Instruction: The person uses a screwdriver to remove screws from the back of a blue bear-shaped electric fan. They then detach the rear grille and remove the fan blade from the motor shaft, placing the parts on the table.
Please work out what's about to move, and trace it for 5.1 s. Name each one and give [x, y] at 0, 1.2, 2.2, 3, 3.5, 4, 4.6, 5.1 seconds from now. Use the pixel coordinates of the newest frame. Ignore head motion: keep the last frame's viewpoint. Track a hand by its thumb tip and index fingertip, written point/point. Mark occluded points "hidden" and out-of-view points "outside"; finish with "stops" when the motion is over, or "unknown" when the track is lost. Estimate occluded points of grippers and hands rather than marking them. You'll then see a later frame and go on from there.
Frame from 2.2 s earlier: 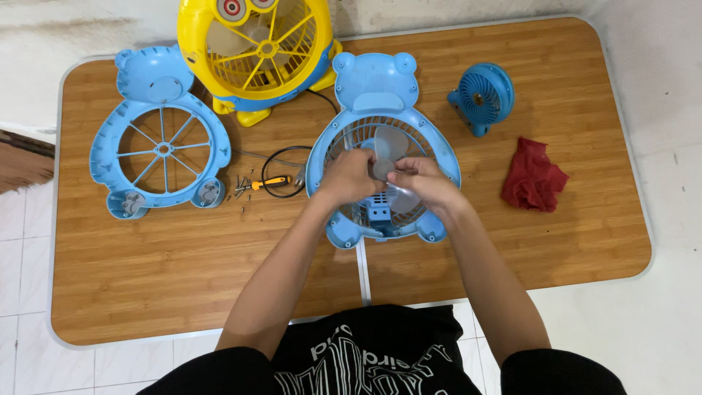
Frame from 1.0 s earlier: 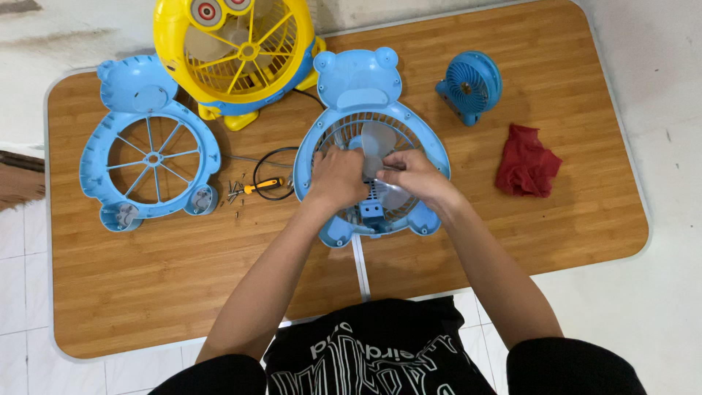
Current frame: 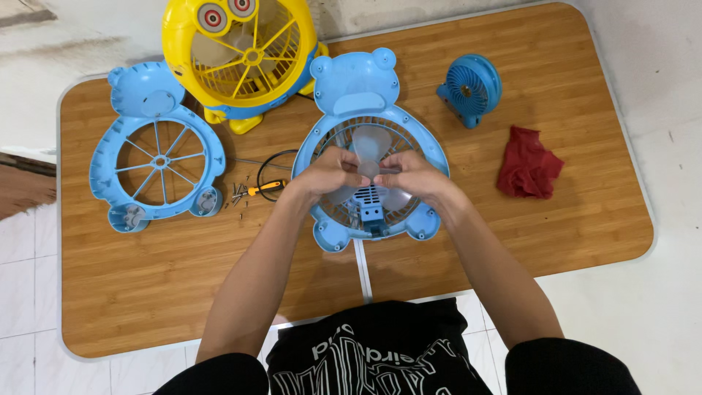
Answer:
translucent three-blade fan propeller: [369, 169] [227, 159] [146, 156] [152, 171] stops
orange and black screwdriver: [264, 188] [264, 188] [264, 188] [264, 188] [264, 188] [255, 205] [221, 193] [274, 222]
left hand: [367, 183]/[369, 173] [235, 178]/[207, 154] [157, 170]/[133, 154] [240, 190]/[237, 175] [248, 191]/[249, 188] [234, 223]/[238, 213] [222, 209]/[213, 202] [267, 238]/[263, 228]
right hand: [377, 178]/[376, 170] [248, 159]/[251, 146] [176, 152]/[173, 145] [247, 168]/[246, 160] [263, 166]/[261, 157] [288, 177]/[286, 172] [269, 187]/[267, 182] [269, 196]/[267, 190]

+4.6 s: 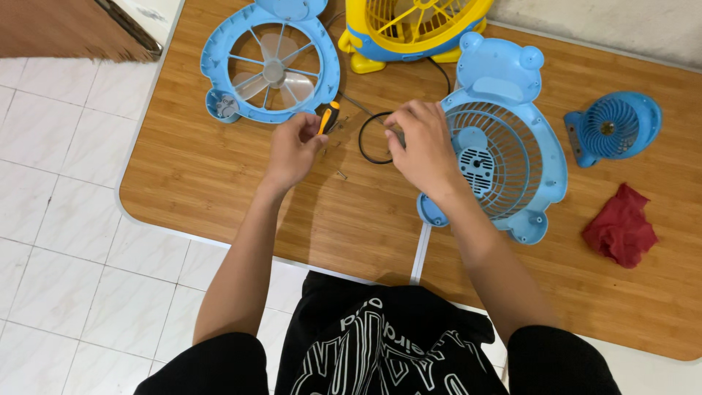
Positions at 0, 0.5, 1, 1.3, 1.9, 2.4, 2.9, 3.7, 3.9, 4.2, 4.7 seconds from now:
orange and black screwdriver: [326, 122] [361, 171] [345, 134] [344, 133] [496, 103] [498, 109] [495, 115] [495, 124] [494, 125] [492, 122] [488, 119]
blue bear-shaped fan housing with grille and motor: [490, 148] [490, 148] [490, 148] [490, 148] [474, 155] [479, 157] [480, 163] [478, 162] stops
left hand: [325, 137]/[321, 126] [353, 182]/[353, 172] [339, 146]/[336, 135] [342, 141]/[337, 131] [503, 116]/[498, 101] [507, 122]/[534, 81] [509, 119]/[532, 93] [513, 117]/[534, 103] [516, 116]/[532, 105] [513, 116]/[524, 107] [518, 118]/[515, 104]
right hand: [390, 133]/[391, 127] [381, 142]/[382, 135] [385, 141]/[386, 134] [409, 132]/[410, 126] [490, 161]/[489, 140] [476, 192]/[484, 155] [501, 132]/[505, 119] [498, 133]/[499, 124] [497, 135]/[499, 124] [498, 133]/[498, 122] [495, 129]/[500, 117]

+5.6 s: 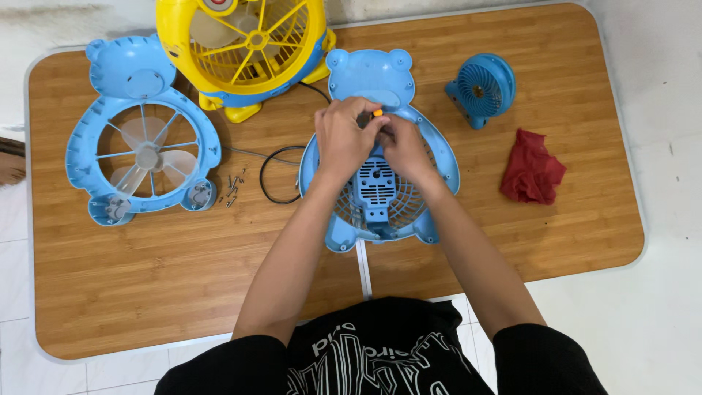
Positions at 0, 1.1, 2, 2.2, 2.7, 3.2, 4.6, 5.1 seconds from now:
left hand: [386, 120]/[377, 110] [380, 114]/[387, 101] [379, 117]/[390, 101] [390, 119]/[381, 109] [384, 112]/[389, 101] [389, 119]/[391, 109] [387, 120]/[371, 103] [380, 121]/[382, 103]

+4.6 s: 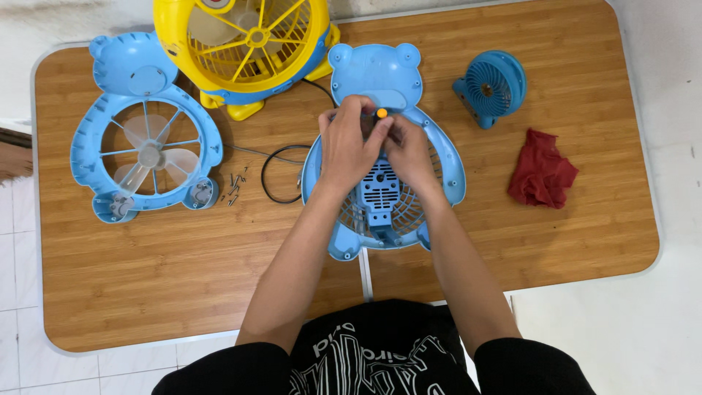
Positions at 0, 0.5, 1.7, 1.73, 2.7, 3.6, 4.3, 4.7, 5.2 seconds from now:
orange and black screwdriver: [380, 118] [378, 117] [376, 123] [376, 123] [373, 123] [374, 124] [366, 120] [360, 119] [359, 120]
left hand: [387, 121]/[371, 104] [379, 123]/[382, 104] [387, 127]/[372, 112] [387, 127]/[373, 110] [375, 125]/[380, 101] [373, 128]/[380, 108] [368, 123]/[370, 108] stops
right hand: [379, 134]/[376, 127] [381, 133]/[377, 123] [375, 136]/[376, 123] [377, 136]/[375, 123] [378, 133]/[371, 122] [376, 136]/[366, 122] [377, 141]/[369, 128] [368, 141]/[369, 138] [368, 141]/[369, 137]

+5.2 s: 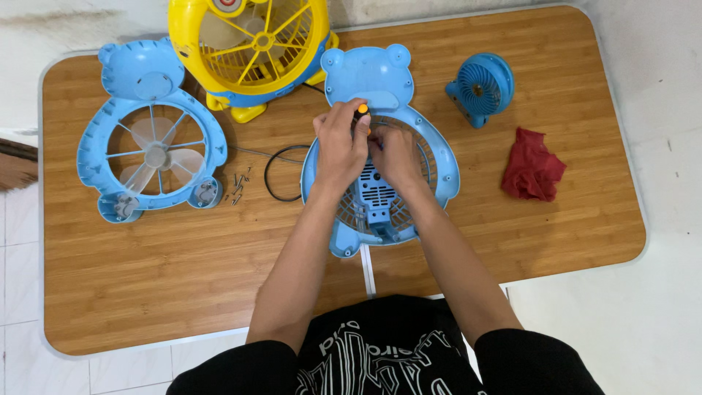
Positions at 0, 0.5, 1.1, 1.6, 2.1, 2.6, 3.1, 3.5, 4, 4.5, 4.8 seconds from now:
orange and black screwdriver: [362, 118] [361, 118] [362, 116] [363, 118] [361, 115] [322, 110] [196, 163] [190, 176] [188, 180] [210, 159] [299, 138]
left hand: [366, 118]/[365, 102] [366, 118]/[363, 101] [367, 117]/[363, 99] [366, 118]/[363, 99] [364, 114]/[360, 97] [313, 102]/[308, 88] [181, 159]/[173, 148] [190, 175]/[177, 163] [193, 178]/[178, 165] [215, 160]/[197, 143] [302, 146]/[292, 126]
right hand: [370, 140]/[370, 137] [369, 141]/[368, 139] [372, 142]/[369, 139] [370, 143]/[371, 140] [379, 133]/[379, 128] [346, 130]/[342, 120] [249, 168]/[236, 164] [249, 178]/[246, 177] [249, 174]/[244, 175] [254, 168]/[242, 151] [318, 159]/[313, 140]

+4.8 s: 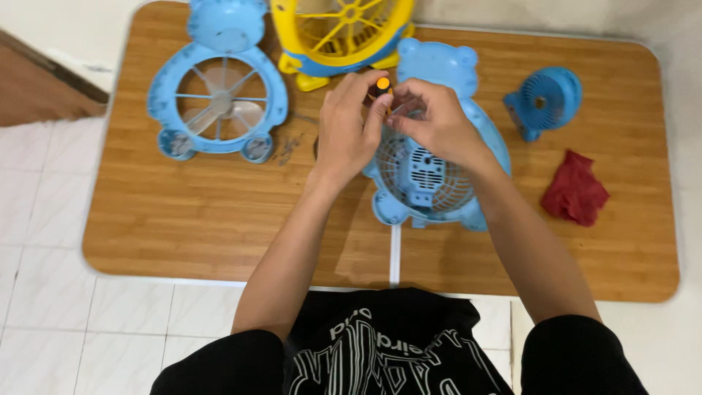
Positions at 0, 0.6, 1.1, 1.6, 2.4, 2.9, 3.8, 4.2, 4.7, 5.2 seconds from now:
orange and black screwdriver: [383, 94] [446, 139] [448, 141] [450, 133] [448, 137] [446, 138] [450, 138] [447, 133] stops
blue bear-shaped fan housing with grille and motor: [435, 148] [435, 148] [440, 146] [444, 140] stops
left hand: [388, 98]/[384, 77] [450, 143]/[456, 128] [447, 146]/[458, 130] [443, 134]/[461, 120] [441, 136]/[465, 123] [438, 138]/[461, 123] [450, 137]/[462, 125] [452, 132]/[456, 119] [449, 134]/[453, 121] [453, 134]/[444, 122]
right hand: [391, 122]/[390, 103] [434, 153]/[436, 133] [426, 195]/[432, 139] [430, 185]/[439, 134] [438, 149]/[440, 134] stops

